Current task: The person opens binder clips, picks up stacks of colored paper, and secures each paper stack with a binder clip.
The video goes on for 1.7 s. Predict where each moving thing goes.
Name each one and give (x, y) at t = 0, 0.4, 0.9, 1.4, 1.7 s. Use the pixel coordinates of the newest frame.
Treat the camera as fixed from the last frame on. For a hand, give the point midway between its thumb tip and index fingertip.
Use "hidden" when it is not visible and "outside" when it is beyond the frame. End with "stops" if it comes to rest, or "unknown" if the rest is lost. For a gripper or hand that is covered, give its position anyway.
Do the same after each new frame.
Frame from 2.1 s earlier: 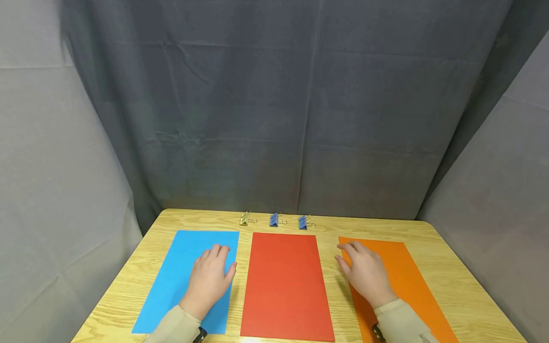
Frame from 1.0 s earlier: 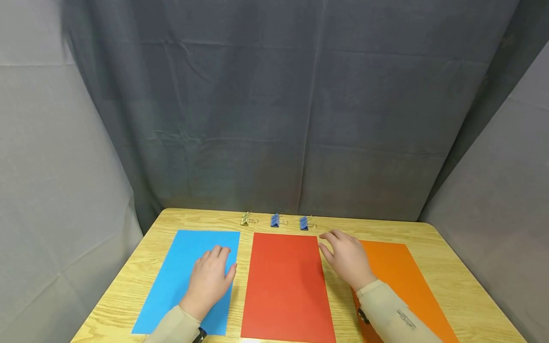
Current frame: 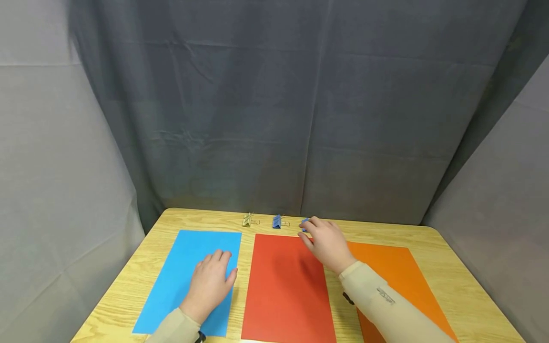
right hand: (307, 231) (298, 229) (288, 226) (283, 223) (281, 221)

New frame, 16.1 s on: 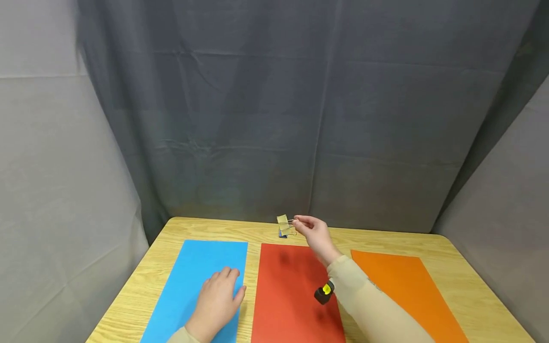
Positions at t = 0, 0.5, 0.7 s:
yellow binder clip: (283, 224) (301, 225) (306, 226)
right hand: (301, 218) (319, 220) (324, 223)

